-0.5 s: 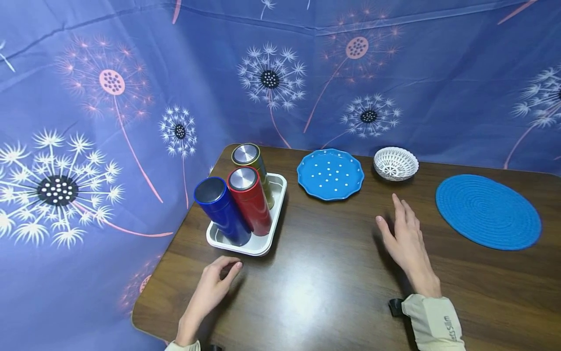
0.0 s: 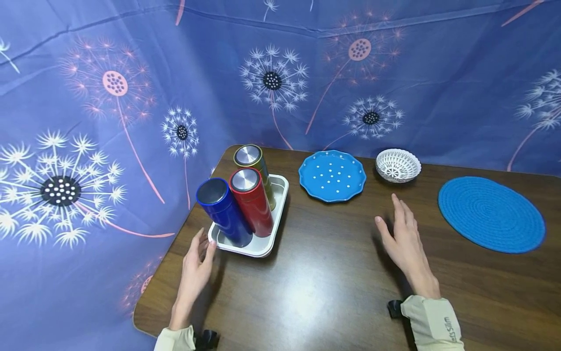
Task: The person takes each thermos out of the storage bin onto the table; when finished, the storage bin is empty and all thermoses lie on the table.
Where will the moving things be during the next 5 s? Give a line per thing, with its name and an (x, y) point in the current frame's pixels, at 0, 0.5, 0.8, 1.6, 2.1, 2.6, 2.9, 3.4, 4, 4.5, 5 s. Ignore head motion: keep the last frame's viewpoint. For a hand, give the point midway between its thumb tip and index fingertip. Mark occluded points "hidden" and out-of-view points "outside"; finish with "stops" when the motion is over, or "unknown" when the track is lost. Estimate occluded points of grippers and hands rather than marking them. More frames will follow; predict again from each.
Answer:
red thermos: (252, 203) (252, 203) (252, 203) (252, 203) (252, 203) (252, 203) (252, 204) (256, 201) (287, 182) (367, 188) (423, 200)
right hand: (395, 206) (388, 203) (372, 204) (297, 201) (273, 197) (258, 199) (256, 200) (260, 198) (293, 186) (375, 190) (433, 200)

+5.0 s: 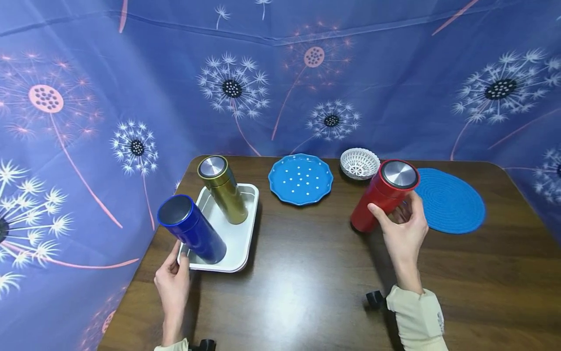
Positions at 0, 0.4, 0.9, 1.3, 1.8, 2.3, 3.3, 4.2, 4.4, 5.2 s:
right hand: (393, 194) (398, 194) (396, 193) (396, 192) (403, 212) (367, 228) (266, 198) (236, 182) (231, 182) (229, 185)

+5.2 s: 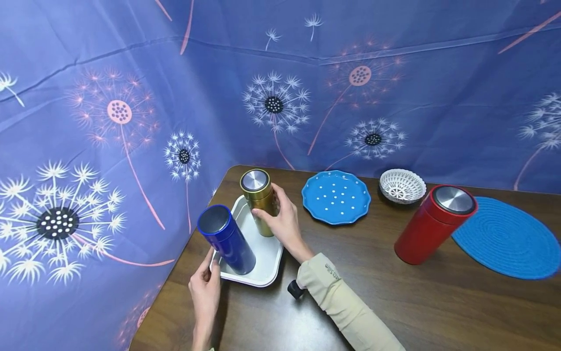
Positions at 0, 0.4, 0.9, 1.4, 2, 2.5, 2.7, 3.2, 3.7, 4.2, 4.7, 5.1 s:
gold thermos: (260, 202) (264, 201) (278, 191) (319, 195) (363, 214) stops
right hand: (265, 197) (269, 198) (284, 190) (328, 193) (374, 211) (380, 211) (381, 211) (378, 210) (383, 213) (382, 238) (322, 237) (271, 231)

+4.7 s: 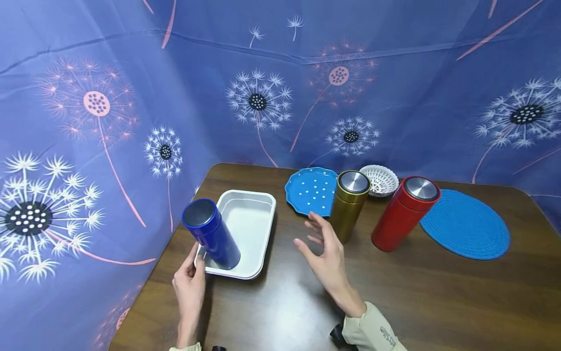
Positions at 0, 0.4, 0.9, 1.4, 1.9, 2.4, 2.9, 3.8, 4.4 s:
blue thermos: (211, 234) (211, 234) (211, 234) (209, 232) (210, 232) (219, 220) (265, 189) (302, 203) (301, 204)
right hand: (307, 228) (257, 224) (223, 226) (215, 230) (217, 231) (226, 220) (275, 190) (310, 200) (310, 203)

